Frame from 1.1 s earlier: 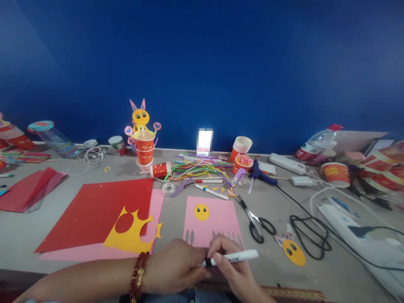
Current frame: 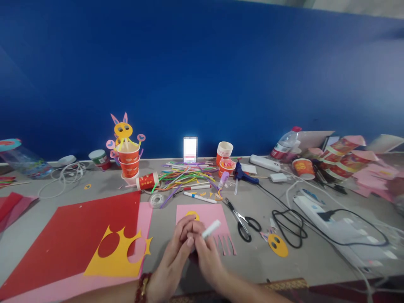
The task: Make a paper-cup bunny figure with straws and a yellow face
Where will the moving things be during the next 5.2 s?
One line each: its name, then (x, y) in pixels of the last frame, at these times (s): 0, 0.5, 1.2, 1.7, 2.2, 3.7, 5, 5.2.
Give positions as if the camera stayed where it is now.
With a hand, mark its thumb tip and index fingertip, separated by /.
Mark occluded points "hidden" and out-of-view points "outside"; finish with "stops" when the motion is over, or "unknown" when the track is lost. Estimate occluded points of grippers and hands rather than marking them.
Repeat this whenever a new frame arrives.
white marker with black cap: (206, 233) (197, 206) (191, 185) stops
white marker with red end: (199, 187) (204, 196) (213, 213) (216, 222) (216, 213) (212, 219) (205, 219) (205, 220)
red marker cap: (187, 189) (190, 198) (194, 214) (190, 230) (185, 239) (187, 245) stops
left hand: (190, 236)/(193, 219) (178, 188)/(177, 189) (196, 216)/(193, 215) (195, 230)/(188, 239) (186, 241)/(188, 233) (188, 248)/(186, 242) stops
right hand: (188, 231)/(186, 244) (194, 186)/(194, 181) (211, 214)/(212, 216) (195, 215)/(199, 232) (202, 209)/(207, 216) (203, 216)/(204, 223) (196, 219)/(198, 224) (196, 219)/(198, 224)

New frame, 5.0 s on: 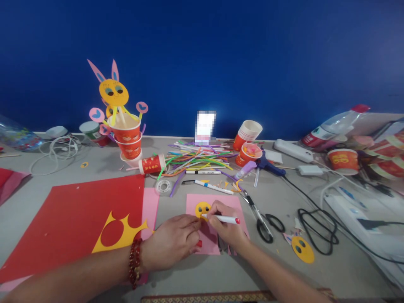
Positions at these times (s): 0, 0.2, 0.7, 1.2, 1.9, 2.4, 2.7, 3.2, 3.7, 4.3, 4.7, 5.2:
white marker with red end: (222, 218) (221, 218) (221, 218) (220, 218) (252, 227) (270, 291) outside outside outside (271, 198) (281, 203) (281, 203)
red marker cap: (199, 243) (199, 243) (199, 244) (199, 243) (196, 235) (201, 244) (208, 260) (214, 255) (242, 235) (271, 215) (287, 203) (287, 203)
left hand: (200, 247)/(197, 237) (200, 248)/(196, 238) (200, 247)/(195, 239) (200, 246)/(195, 238) (198, 239)/(203, 233) (210, 254)/(209, 259) (217, 280)/(211, 275) (225, 277)/(223, 268) (233, 283)/(229, 263) (203, 220)/(211, 204) (200, 220)/(215, 200) (200, 219)/(213, 198)
right hand: (210, 215)/(213, 221) (210, 215)/(212, 221) (209, 214)/(212, 221) (207, 214)/(210, 219) (231, 213)/(233, 224) (231, 249)/(229, 261) (237, 267)/(224, 277) (246, 249)/(224, 274) (250, 251)/(237, 284) (269, 198)/(265, 193) (246, 214)/(239, 211) (216, 214)/(209, 204)

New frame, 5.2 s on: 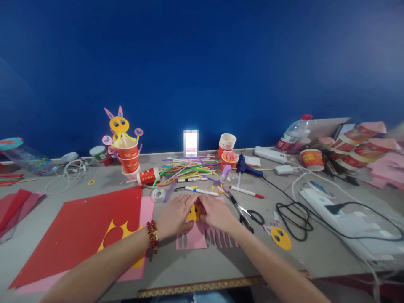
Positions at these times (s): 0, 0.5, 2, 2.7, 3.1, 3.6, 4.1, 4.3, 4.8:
round yellow paper face without ears: (193, 213) (194, 212) (168, 204) stops
black ballpoint pen: (240, 212) (240, 212) (240, 212) (240, 212) (240, 212) (240, 212) (240, 212) (240, 212) (242, 198)
left hand: (190, 219)/(199, 198) (190, 218)/(200, 198) (160, 203)/(168, 189) (158, 205)/(168, 194) (180, 263)/(194, 234) (190, 287)/(202, 238) (187, 279)/(198, 235) (188, 279)/(197, 236) (187, 275)/(197, 233)
right hand: (203, 213)/(198, 206) (202, 214)/(198, 204) (205, 213)/(197, 204) (207, 209)/(199, 203) (203, 210)/(197, 207) (241, 190)/(239, 192) (234, 191)/(232, 194) (242, 196)/(244, 201) (241, 200)/(243, 200)

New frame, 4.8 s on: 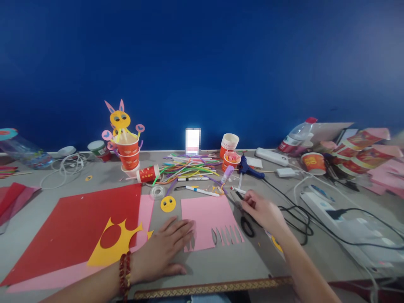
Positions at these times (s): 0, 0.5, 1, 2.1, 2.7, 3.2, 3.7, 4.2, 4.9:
black ballpoint pen: (243, 200) (248, 221) (219, 243) (218, 243) (217, 244) (218, 246) (230, 240) (221, 256) (218, 253)
left hand: (187, 278)/(198, 235) (187, 275)/(197, 233) (183, 280)/(199, 245) (185, 277)/(198, 241) (196, 183)/(195, 184) (200, 184)/(200, 180) (201, 232)/(203, 234) stops
right hand: (243, 202)/(244, 202) (244, 229)/(232, 214) (205, 234)/(202, 235) (205, 234)/(197, 226) (204, 231)/(196, 224) (205, 233)/(197, 227) (216, 225)/(209, 219) (211, 243)/(204, 232) (208, 244)/(202, 231)

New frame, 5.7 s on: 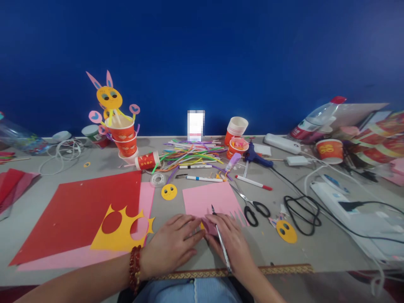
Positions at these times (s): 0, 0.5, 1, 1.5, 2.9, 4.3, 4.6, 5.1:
black ballpoint pen: (221, 240) (221, 240) (236, 244) (228, 229) (230, 253) (233, 273) (232, 253) (225, 247)
left hand: (197, 253)/(206, 233) (198, 256)/(206, 233) (197, 260)/(205, 235) (196, 260)/(205, 235) (198, 261)/(206, 234) (198, 226)/(205, 232) (198, 222)/(205, 231) (198, 222)/(204, 230)
right hand: (211, 230)/(206, 218) (210, 230)/(205, 218) (220, 227)/(213, 222) (212, 223)/(207, 226) (215, 239)/(208, 241) (216, 247)/(207, 238) (217, 243)/(211, 244) (211, 238)/(207, 242)

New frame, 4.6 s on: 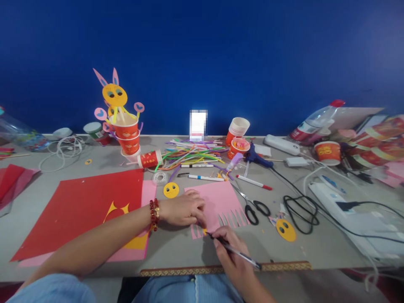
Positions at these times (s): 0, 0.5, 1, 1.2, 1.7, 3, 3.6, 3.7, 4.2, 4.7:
black ballpoint pen: (234, 250) (227, 244) (230, 246) (234, 245) (238, 225) (207, 212) (206, 211) (206, 210) (208, 205) (209, 200)
left hand: (200, 220)/(207, 229) (200, 219)/(206, 227) (199, 220)/(206, 228) (200, 220)/(206, 228) (201, 231)/(203, 229) (197, 254)/(205, 234) stops
right hand: (219, 240)/(214, 241) (213, 235)/(210, 240) (216, 239)/(213, 246) (219, 235)/(218, 243) (223, 221)/(220, 220) (207, 222)/(206, 224) (206, 221)/(206, 223) (206, 221)/(206, 223) (206, 215)/(206, 217) (206, 210)/(206, 212)

